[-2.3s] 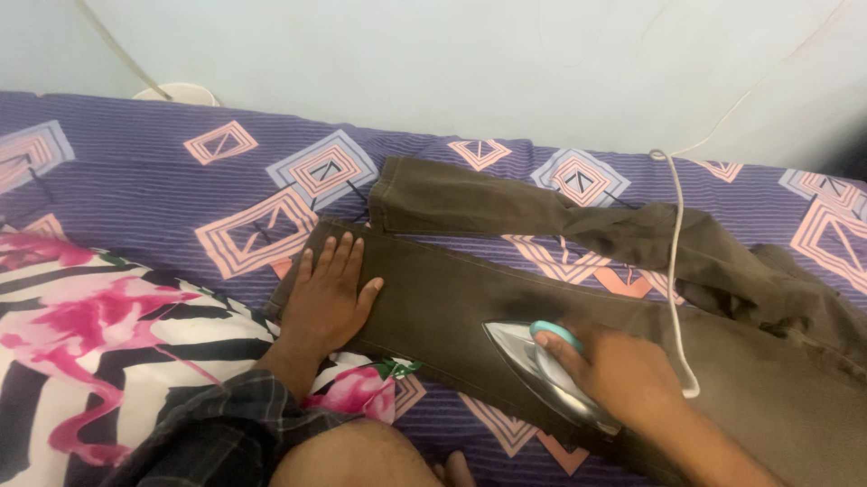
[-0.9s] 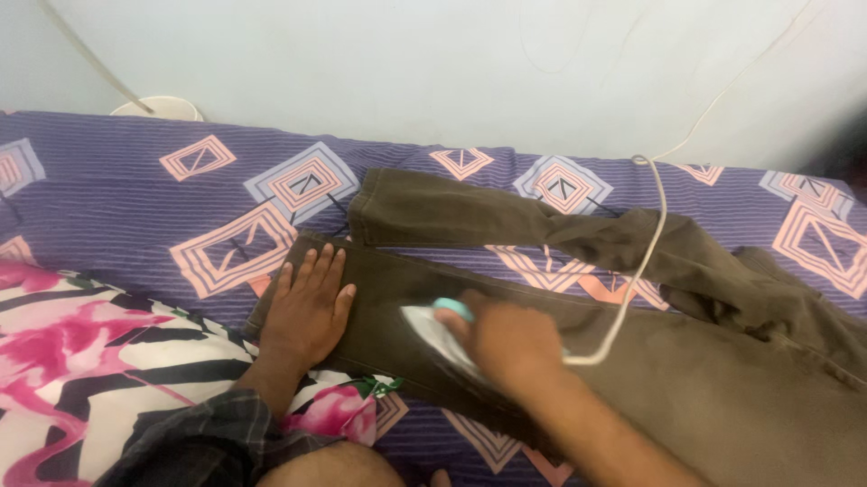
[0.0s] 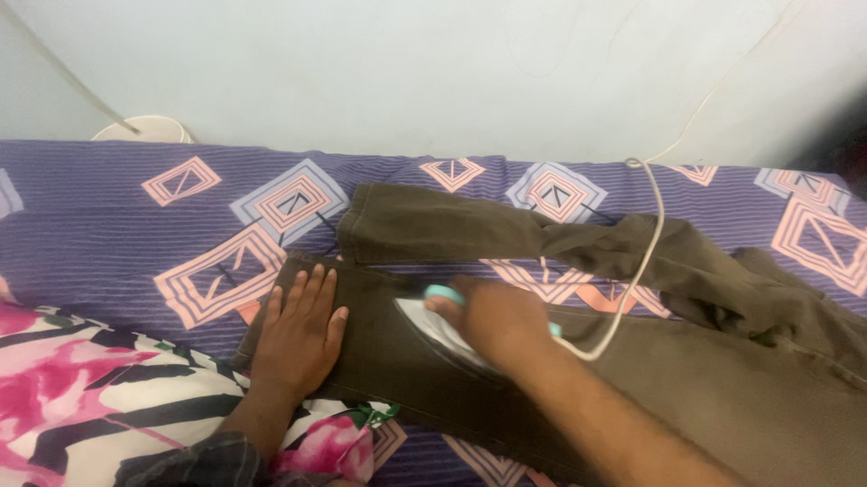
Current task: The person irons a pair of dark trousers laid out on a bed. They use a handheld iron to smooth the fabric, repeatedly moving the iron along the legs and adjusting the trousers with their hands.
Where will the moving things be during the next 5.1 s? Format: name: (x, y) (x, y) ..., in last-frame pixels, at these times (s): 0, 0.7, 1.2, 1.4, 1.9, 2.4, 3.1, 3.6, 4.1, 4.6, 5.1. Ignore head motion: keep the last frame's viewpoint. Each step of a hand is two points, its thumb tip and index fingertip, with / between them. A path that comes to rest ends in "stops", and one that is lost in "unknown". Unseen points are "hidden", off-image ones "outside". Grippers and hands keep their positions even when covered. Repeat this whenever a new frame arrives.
teal and white iron: (474, 331) (666, 417) (655, 385) (640, 396) (697, 416) (745, 429) (757, 430) (758, 425) (760, 448) outside outside
left hand: (341, 311)/(327, 270) (553, 359)/(535, 309) (566, 365)/(548, 312) (563, 358)/(544, 312) (557, 355)/(541, 311) (555, 360)/(543, 314) (557, 358)/(541, 314) (555, 358)/(541, 312) (618, 386)/(597, 336) (624, 398)/(610, 348) (625, 399)/(616, 342)
right hand: (428, 303)/(458, 298) (650, 435)/(639, 397) (657, 386)/(655, 355) (639, 386)/(637, 372) (704, 418)/(729, 404) (744, 430)/(802, 446) (754, 429)/(797, 430) (756, 422)/(804, 446) (770, 437)/(759, 424) outside outside

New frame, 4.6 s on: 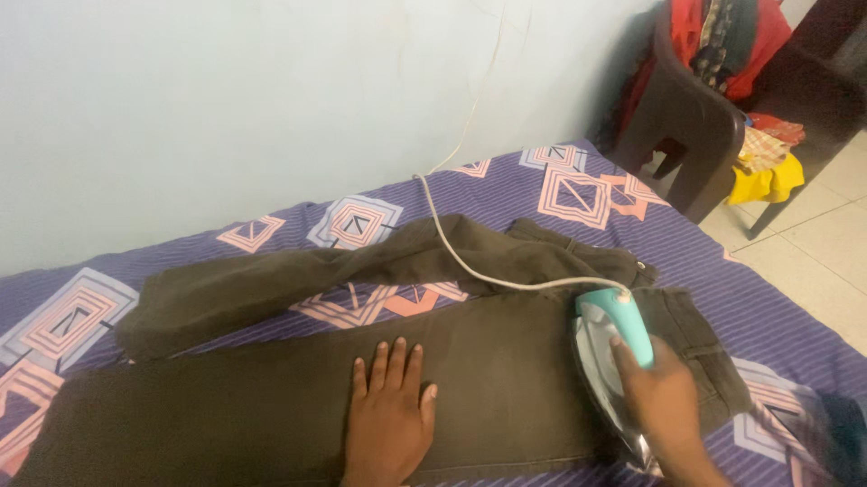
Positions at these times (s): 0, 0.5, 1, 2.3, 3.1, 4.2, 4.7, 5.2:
teal and white iron: (616, 365) (644, 373) (619, 366) (497, 358) (428, 355) (387, 356) (391, 361) (370, 389)
left hand: (429, 388)/(413, 347) (426, 389)/(410, 341) (417, 385)/(402, 346) (365, 380)/(346, 341) (328, 358)/(307, 324) (345, 397)/(328, 360) (348, 391)/(332, 356) (333, 380)/(317, 348)
right hand: (618, 346)/(627, 352) (648, 353)/(658, 359) (625, 345)/(618, 356) (497, 337)/(499, 343) (424, 331)/(427, 342) (394, 359)/(399, 327) (396, 364)/(393, 340) (366, 382)/(364, 377)

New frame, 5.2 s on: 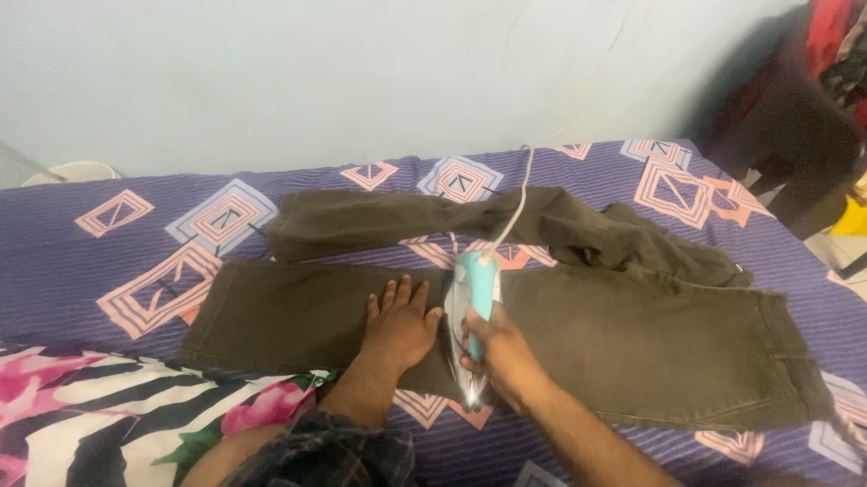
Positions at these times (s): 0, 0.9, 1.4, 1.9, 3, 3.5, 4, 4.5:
teal and white iron: (473, 322) (435, 302) (411, 319) (402, 313) (360, 312) (348, 312) (322, 312) (284, 312)
striped pillow with pink flowers: (108, 422) (108, 422) (108, 422) outside outside stops
left hand: (437, 311)/(422, 284) (388, 287)/(380, 274) (363, 315)/(354, 314) (107, 480)/(98, 486) (367, 292)/(350, 251) (353, 287)/(329, 255) (328, 289)/(300, 257) (292, 284)/(264, 257)
right hand: (471, 314)/(467, 312) (423, 293)/(422, 297) (397, 312)/(398, 312) (385, 307)/(387, 308) (471, 341)/(491, 299) stops

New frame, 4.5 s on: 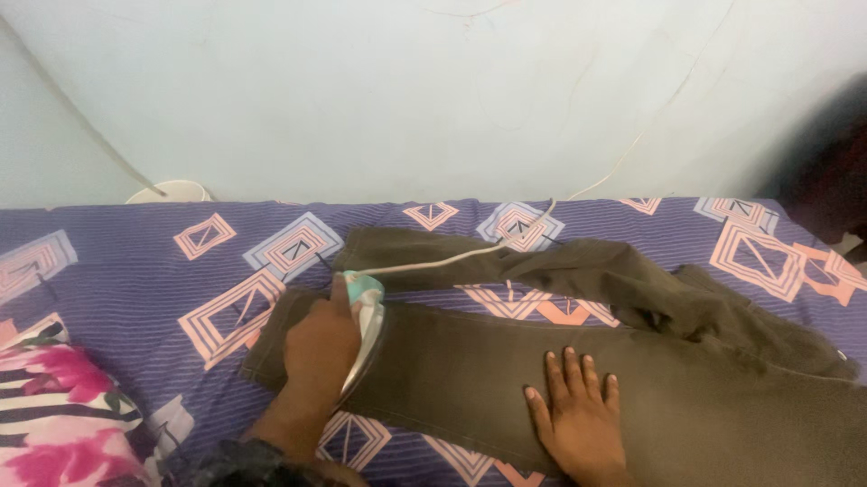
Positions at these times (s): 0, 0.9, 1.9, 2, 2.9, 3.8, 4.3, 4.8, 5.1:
teal and white iron: (349, 333) (326, 326) (351, 327) (339, 321) (304, 336) (313, 326) stops
left hand: (360, 307)/(338, 279) (335, 298)/(312, 270) (361, 304)/(345, 268) (342, 297)/(327, 261) (315, 303)/(293, 271) (320, 298)/(298, 268) stops

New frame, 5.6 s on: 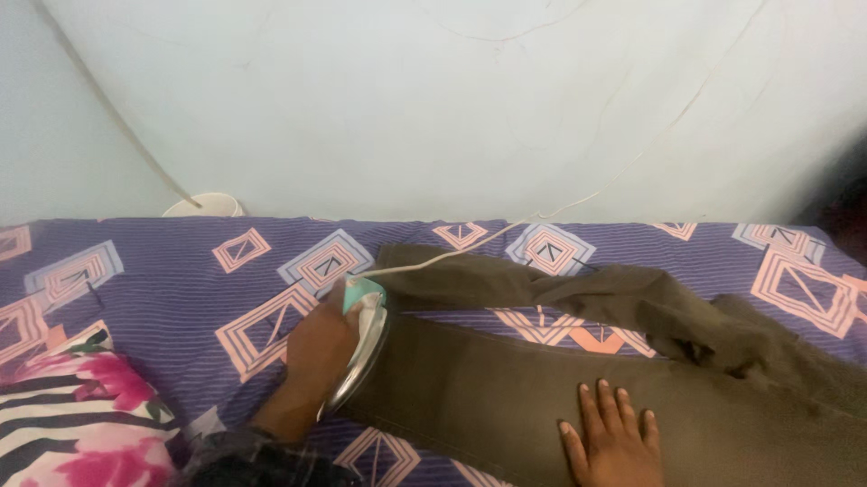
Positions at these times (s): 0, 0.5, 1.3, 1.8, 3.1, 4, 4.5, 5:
left hand: (361, 301)/(339, 276) (357, 305)/(339, 280) (364, 311)/(341, 284) (361, 308)/(341, 283) (363, 307)/(341, 282) (363, 309)/(341, 279) (370, 308)/(347, 281) (374, 313)/(351, 286)
right hand: (567, 424)/(590, 386) (567, 425)/(590, 386) (568, 421)/(590, 381) (567, 423)/(589, 385) (570, 422)/(591, 384) (574, 422)/(594, 379) (504, 405)/(517, 358) (496, 392)/(511, 348)

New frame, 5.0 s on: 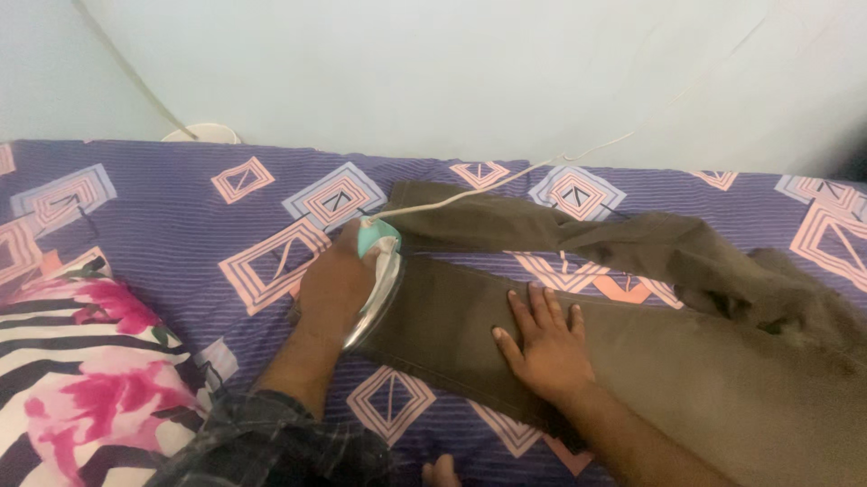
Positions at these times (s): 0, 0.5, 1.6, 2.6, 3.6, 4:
teal and white iron: (368, 279) (378, 272) (431, 300) (512, 330) (577, 320) (588, 350)
left hand: (379, 249)/(355, 221) (382, 250)/(360, 216) (393, 265)/(393, 254) (403, 297)/(385, 264) (446, 302)/(430, 265) (534, 323)/(530, 285)
right hand: (499, 332)/(516, 291) (519, 335)/(534, 296) (415, 295)/(417, 287) (508, 310)/(512, 316) (579, 295)/(584, 305) (590, 333)/(594, 345)

